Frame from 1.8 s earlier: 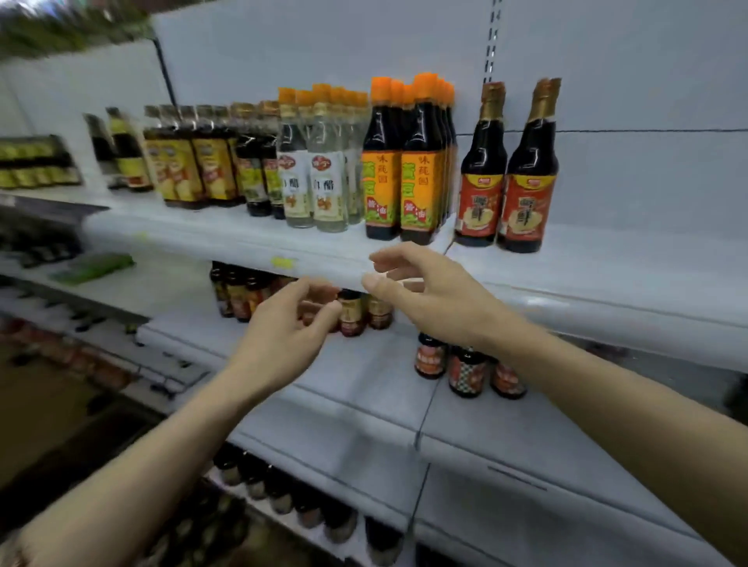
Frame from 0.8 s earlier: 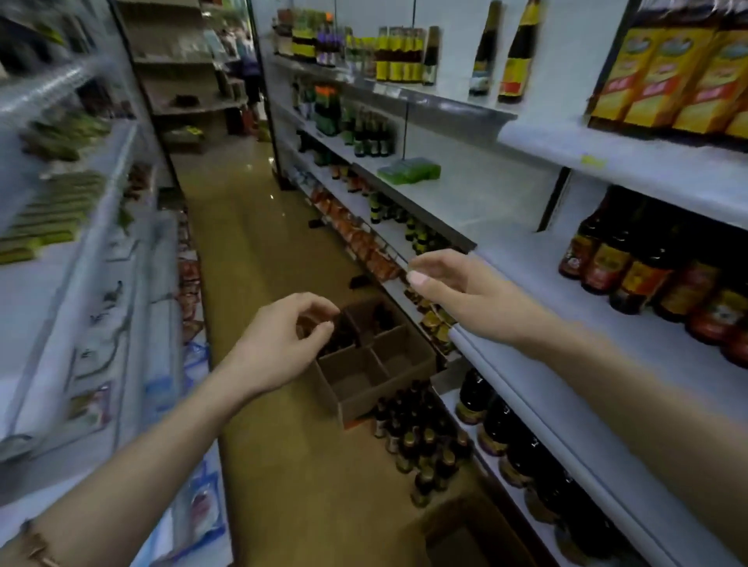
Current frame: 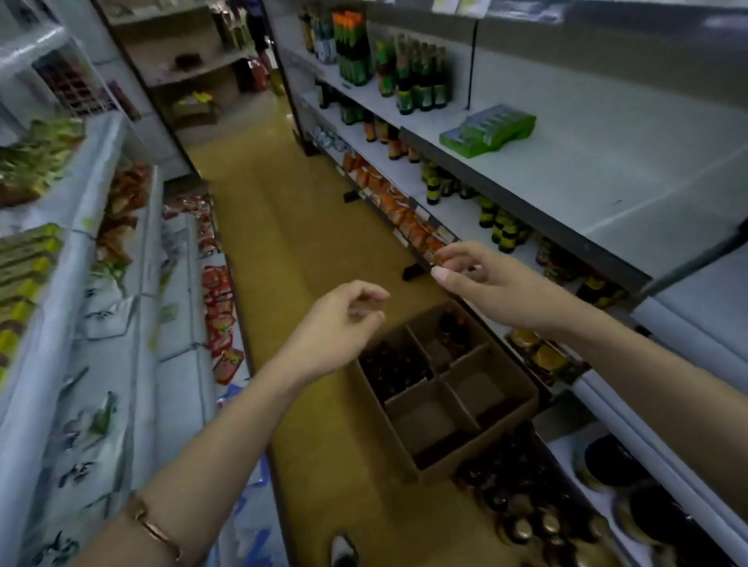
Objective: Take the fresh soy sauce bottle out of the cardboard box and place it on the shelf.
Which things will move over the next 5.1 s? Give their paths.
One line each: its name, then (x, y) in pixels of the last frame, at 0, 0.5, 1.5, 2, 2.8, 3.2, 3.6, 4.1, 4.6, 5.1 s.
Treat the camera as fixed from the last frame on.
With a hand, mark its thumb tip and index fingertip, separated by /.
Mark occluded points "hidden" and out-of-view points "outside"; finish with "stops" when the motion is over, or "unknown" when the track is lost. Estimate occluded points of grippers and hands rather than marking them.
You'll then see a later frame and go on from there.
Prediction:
red-label fresh soy sauce bottle: (446, 331) (446, 331) (446, 331) (446, 331) (449, 334) (448, 338) (433, 341) (423, 313) (446, 259) (433, 176)
red-label fresh soy sauce bottle: (460, 334) (460, 334) (460, 334) (460, 334) (465, 336) (448, 349) (441, 349) (445, 328) (449, 265) (413, 179)
left hand: (381, 308)/(391, 297) (400, 242)/(408, 236) (437, 287)/(453, 283) (437, 316)/(449, 305) (450, 334)/(454, 327) (448, 335)/(455, 330) (434, 340)/(439, 337) (428, 311)/(432, 309) (460, 238)/(457, 250) (429, 137)/(443, 163)
right hand: (430, 265)/(432, 247) (428, 218)/(448, 221) (449, 282)/(465, 283) (448, 313)/(465, 320) (457, 326)/(466, 328) (441, 342)/(451, 343) (437, 342)/(446, 345) (446, 318)/(450, 325) (458, 250)/(461, 254) (440, 136)/(433, 152)

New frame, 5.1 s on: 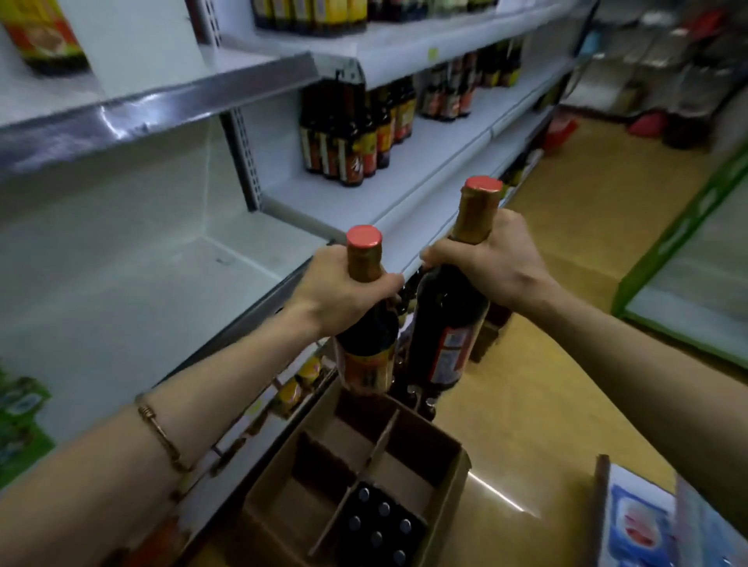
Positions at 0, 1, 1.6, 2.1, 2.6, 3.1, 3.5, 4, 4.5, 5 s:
red-label fresh soy sauce bottle: (366, 330) outside outside (716, 73) (711, 28) (669, 11) (626, 7) outside outside outside
red-label fresh soy sauce bottle: (451, 302) outside outside outside outside (703, 5) (650, 2) outside outside outside
left hand: (403, 273)/(383, 292) outside outside outside/(738, 46) outside/(728, 7) outside/(679, 0) outside outside outside outside
right hand: (419, 248)/(441, 258) outside outside outside outside outside outside outside outside outside

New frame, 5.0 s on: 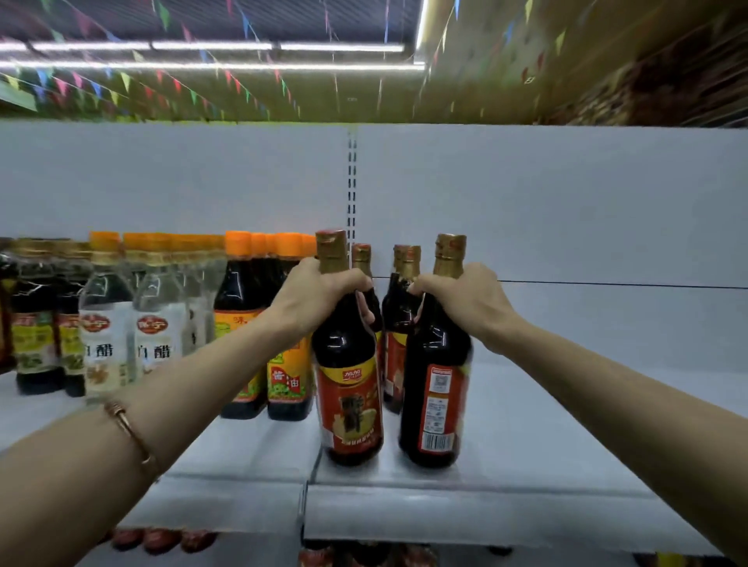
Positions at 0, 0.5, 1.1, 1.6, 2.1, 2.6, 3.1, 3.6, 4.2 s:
red-label fresh soy sauce bottle: (345, 362) (355, 358) (355, 353) (363, 353) (363, 351) (359, 350) (360, 349) (362, 354) (392, 409)
red-label fresh soy sauce bottle: (438, 362) (430, 359) (428, 358) (429, 358) (428, 355) (418, 354) (418, 350) (419, 351) (463, 404)
left hand: (366, 281)/(366, 311) (383, 279)/(375, 289) (392, 404)/(330, 319) (389, 398)/(346, 326) (384, 404)/(352, 342) (375, 408)/(344, 345) (376, 401)/(343, 345) (378, 399)/(352, 365) outside/(283, 542)
right hand: (408, 284)/(427, 301) (409, 282)/(417, 310) (405, 307)/(415, 300) (412, 337)/(434, 306) (397, 440)/(422, 387) (397, 438)/(422, 392) (392, 430)/(423, 386) (395, 430)/(434, 401) (368, 542)/(368, 505)

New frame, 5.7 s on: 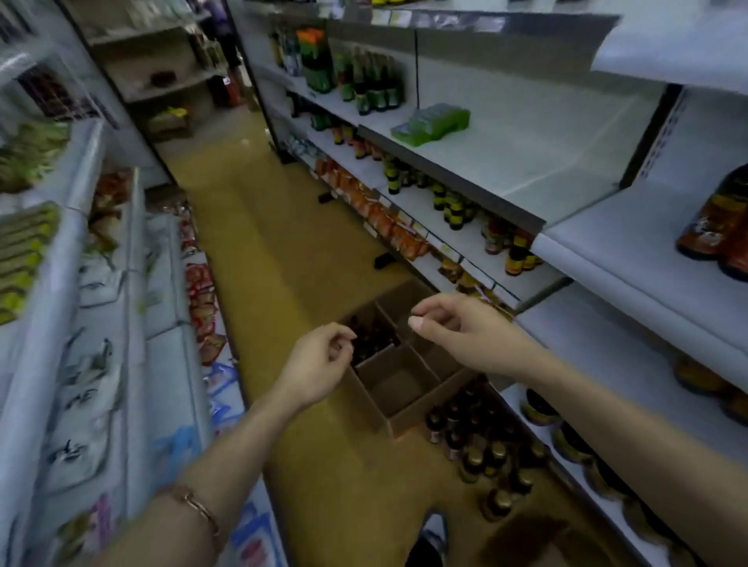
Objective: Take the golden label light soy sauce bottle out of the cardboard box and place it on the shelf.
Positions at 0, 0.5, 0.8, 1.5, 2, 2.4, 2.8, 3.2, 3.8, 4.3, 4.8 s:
white-label Golden Label light soy sauce bottle: hidden hidden hidden hidden (375, 332) (377, 336) (376, 328) (373, 304) (379, 245) (383, 187) (401, 184)
white-label Golden Label light soy sauce bottle: hidden hidden hidden hidden (388, 339) (387, 344) (386, 337) (389, 304) (396, 239) (391, 182) (362, 177)
left hand: (349, 343)/(357, 339) (325, 257)/(331, 254) (349, 244)/(355, 243) (372, 306)/(379, 300) (375, 337)/(381, 331) (379, 340)/(385, 335) (381, 333)/(387, 326) (381, 306)/(382, 304) (390, 237)/(392, 247) (392, 174)/(412, 185) (395, 151)/(460, 152)
right hand: (408, 312)/(408, 306) (372, 227)/(376, 229) (376, 232)/(383, 235) (384, 304)/(389, 304) (382, 339)/(388, 333) (381, 342)/(387, 336) (381, 336)/(385, 331) (387, 298)/(391, 300) (399, 221)/(408, 237) (416, 141)/(419, 154) (418, 59)/(404, 92)

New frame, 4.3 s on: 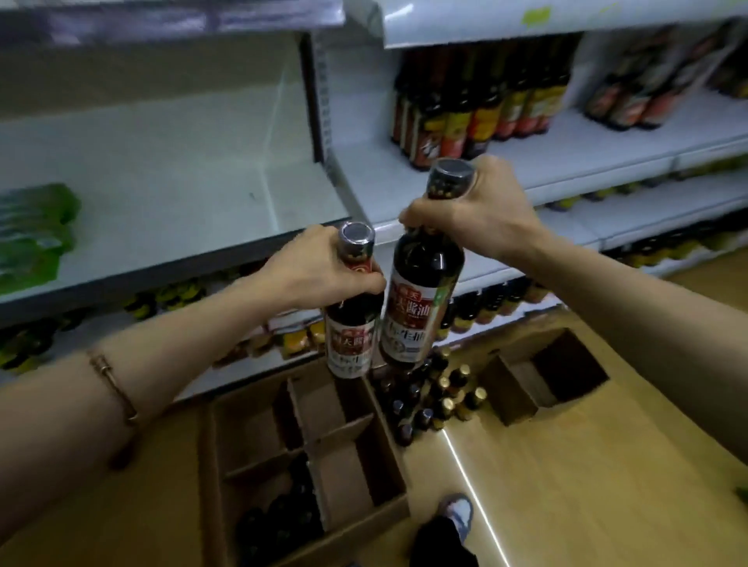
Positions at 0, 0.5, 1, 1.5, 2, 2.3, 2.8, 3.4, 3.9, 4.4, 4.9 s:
white-label Golden Label light soy sauce bottle: (353, 313) (688, 228) outside outside outside outside outside outside outside outside outside
white-label Golden Label light soy sauce bottle: (422, 284) outside outside outside outside outside outside outside outside outside outside
left hand: (389, 280)/(374, 274) outside outside outside outside outside outside outside outside outside outside
right hand: (401, 210)/(429, 220) outside outside outside outside outside outside outside outside outside outside

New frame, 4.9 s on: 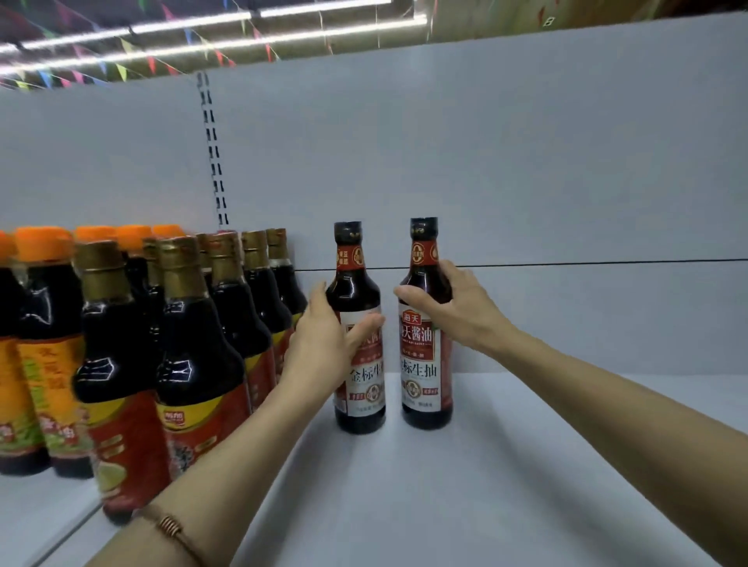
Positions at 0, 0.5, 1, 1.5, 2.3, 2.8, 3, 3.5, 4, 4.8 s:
white-label Golden Label light soy sauce bottle: (355, 336) (356, 326) (344, 317) (343, 311) (342, 311) (343, 302) (343, 302) (343, 302) hidden hidden
white-label Golden Label light soy sauce bottle: (425, 332) (410, 326) (395, 315) (392, 310) (392, 302) (392, 302) (392, 302) (392, 302) hidden hidden
left hand: (383, 309)/(339, 277) (383, 351)/(339, 307) (362, 339)/(336, 314) (357, 333)/(332, 309) (361, 343)/(337, 331) (366, 383)/(371, 362) (302, 469)/(313, 442) unknown
right hand: (392, 286)/(409, 273) (394, 327)/(415, 275) (379, 315)/(405, 288) (376, 310)/(405, 281) (387, 313)/(416, 296) (360, 352)/(364, 349) (297, 432)/(307, 414) unknown

